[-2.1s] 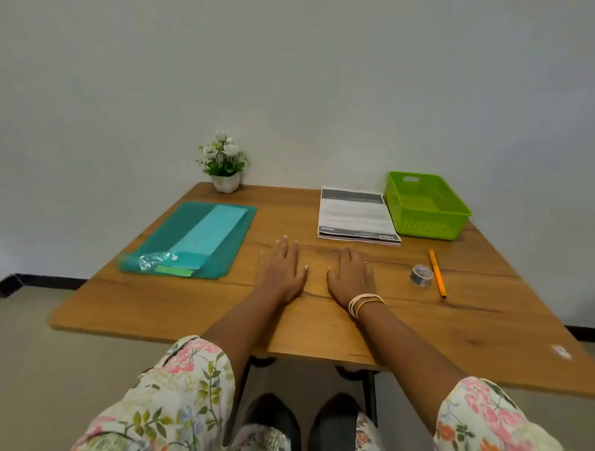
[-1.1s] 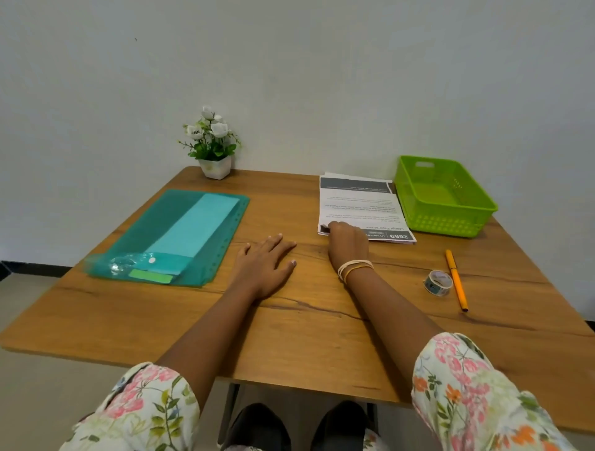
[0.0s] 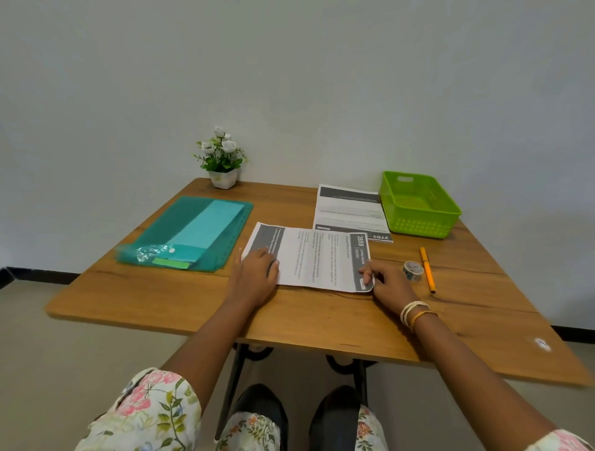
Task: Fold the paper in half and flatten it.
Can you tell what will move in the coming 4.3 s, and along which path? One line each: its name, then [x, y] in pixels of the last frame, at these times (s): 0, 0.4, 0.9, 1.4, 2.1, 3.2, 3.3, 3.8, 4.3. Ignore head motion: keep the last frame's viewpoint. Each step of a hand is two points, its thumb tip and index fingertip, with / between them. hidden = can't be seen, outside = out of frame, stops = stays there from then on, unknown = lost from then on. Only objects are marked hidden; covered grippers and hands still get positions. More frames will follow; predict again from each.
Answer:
printed paper sheet: [310, 258] [312, 268] [315, 267] [314, 266] [311, 272] [316, 266] [319, 266] [321, 271] [315, 269]
left hand: [274, 260]/[274, 255] [279, 272]/[283, 262] [274, 270]/[271, 258] [244, 251]/[243, 237] [283, 281]/[281, 268] [267, 246]/[273, 253] [270, 246]/[279, 241] [313, 285]/[314, 272] [301, 272]/[296, 253]
right hand: [375, 283]/[365, 284] [348, 264]/[341, 259] [344, 275]/[354, 260] [345, 274]/[353, 260] [319, 276]/[321, 260] [297, 284]/[296, 278] [299, 273]/[294, 278] [331, 279]/[330, 268] [323, 279]/[327, 269]

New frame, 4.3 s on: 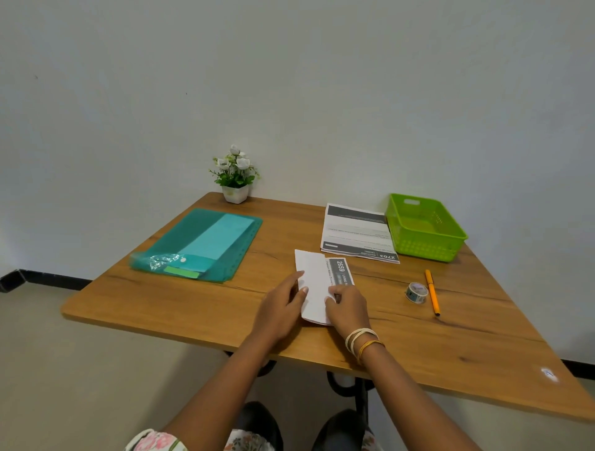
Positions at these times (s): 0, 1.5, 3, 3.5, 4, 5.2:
printed paper sheet: [321, 285] [322, 289] [315, 294] [319, 296] [319, 292] [342, 291]
left hand: [306, 287]/[303, 269] [308, 299]/[311, 270] [307, 292]/[305, 270] [287, 289]/[283, 267] [307, 304]/[313, 285] [316, 318]/[310, 286]
right hand: [328, 296]/[331, 285] [352, 303]/[347, 288] [314, 292]/[320, 272] [352, 294]/[359, 276] [321, 301]/[313, 288] [340, 316]/[353, 295]

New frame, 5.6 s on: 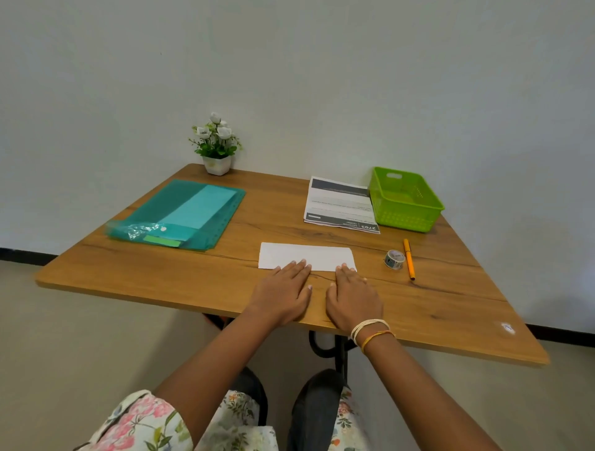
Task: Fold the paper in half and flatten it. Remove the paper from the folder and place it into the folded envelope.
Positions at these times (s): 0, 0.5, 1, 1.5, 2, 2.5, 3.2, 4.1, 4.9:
printed paper sheet: [307, 258] [308, 256] [330, 244] stops
teal plastic folder: [181, 214] [181, 214] [181, 214] [181, 214] [195, 214] [201, 223] [207, 224] [200, 223] [200, 213]
white envelope: [194, 213] [194, 213] [194, 213] [194, 213] [194, 213] [194, 213] [194, 213] [191, 209] [234, 216]
left hand: [311, 281]/[311, 258] [315, 284]/[312, 260] [283, 268]/[280, 248] [184, 245]/[169, 237] [173, 242]/[177, 230] [181, 234]/[193, 243] [183, 244]/[184, 241] [184, 237]/[185, 235] [195, 232]/[194, 238]
right hand: [330, 282]/[338, 263] [320, 281]/[322, 258] [322, 267]/[331, 243] [221, 239]/[218, 230] [207, 247]/[207, 230] [239, 246]/[229, 242] [233, 255]/[231, 259] [209, 249]/[214, 252] [255, 213]/[262, 197]

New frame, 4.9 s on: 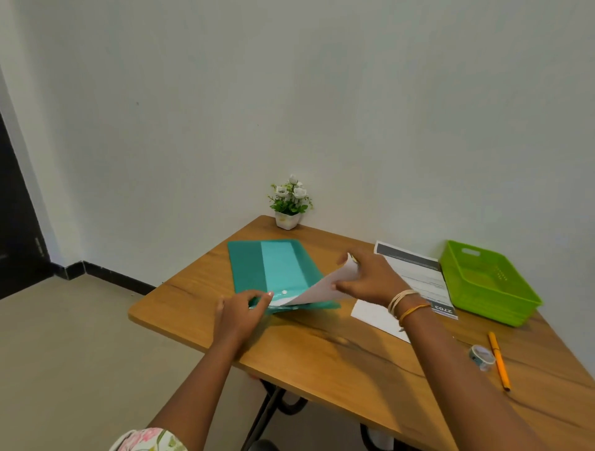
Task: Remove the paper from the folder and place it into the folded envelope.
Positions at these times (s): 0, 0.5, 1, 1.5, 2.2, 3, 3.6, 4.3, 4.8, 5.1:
teal plastic folder: [276, 272] [276, 272] [253, 266] [248, 264] stops
white envelope: [319, 288] [352, 236] [321, 284] [331, 286] [335, 286] [328, 289] [322, 292] [315, 289] [313, 290] [311, 286]
left hand: [270, 291]/[265, 295] [275, 313]/[279, 285] [278, 304]/[266, 292] [296, 313]/[301, 302] [319, 317]/[322, 310] [311, 299]/[298, 284] [299, 293]/[324, 296] [305, 288]/[320, 292] [309, 295]/[323, 296] [310, 296]/[323, 294]
right hand: [333, 283]/[340, 267] [366, 241]/[370, 241] [321, 310]/[317, 298] [317, 314]/[323, 300] [347, 324]/[346, 301] [345, 316]/[348, 310] [308, 323]/[317, 309] [311, 314]/[311, 307] [318, 314]/[318, 303] [317, 316]/[320, 308]

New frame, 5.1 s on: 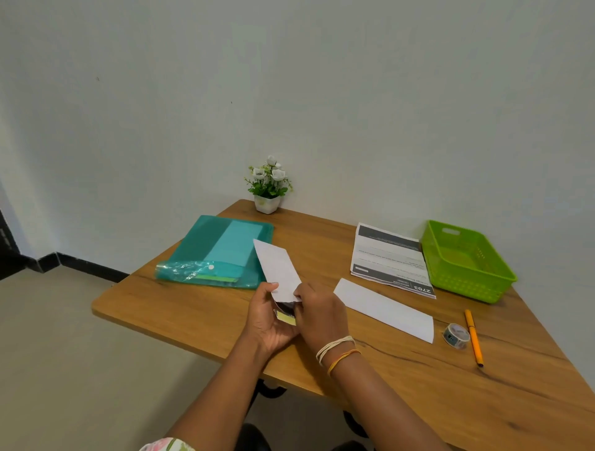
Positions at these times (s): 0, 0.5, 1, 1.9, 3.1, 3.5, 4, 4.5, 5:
printed paper sheet: [385, 310] [385, 310] [385, 310] [369, 306] [365, 328] [342, 342] [332, 336] [326, 328] [318, 307]
left hand: [285, 282]/[299, 279] [274, 271]/[294, 275] [280, 278]/[291, 281] [291, 263]/[304, 273] [274, 261]/[293, 266] [268, 258]/[299, 268] [276, 257]/[302, 268] stops
right hand: [292, 302]/[296, 294] [292, 317]/[292, 303] [286, 318]/[296, 297] [345, 305]/[372, 294] [346, 309]/[346, 305] [324, 323]/[324, 325] [313, 319]/[313, 323] [321, 327]/[324, 332] [315, 303]/[311, 297]

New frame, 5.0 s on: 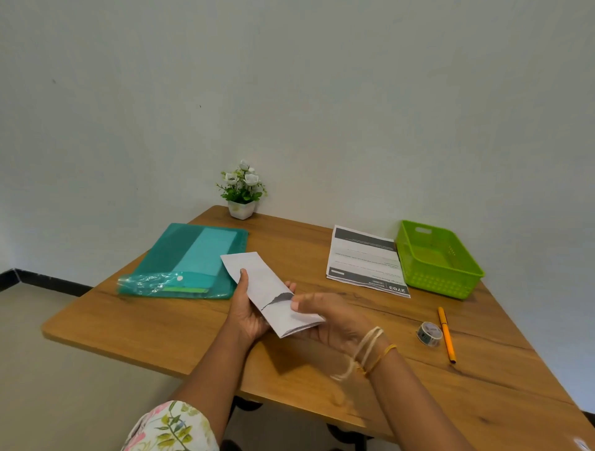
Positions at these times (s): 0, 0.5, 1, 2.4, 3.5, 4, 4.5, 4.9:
white envelope: [257, 282] [265, 287] [280, 291] [314, 288] stops
left hand: [250, 266]/[277, 276] [254, 266]/[284, 282] [290, 294]/[287, 289] [286, 318]/[300, 291] [307, 324]/[307, 313] [316, 338]/[322, 319] [307, 330]/[309, 318] [307, 331]/[309, 318]
right hand: [287, 311]/[283, 304] [279, 310]/[298, 302] [296, 322]/[292, 292] [338, 329]/[325, 308] [324, 323]/[325, 317] [325, 324]/[326, 322] [338, 332]/[336, 326] [327, 319]/[340, 321]

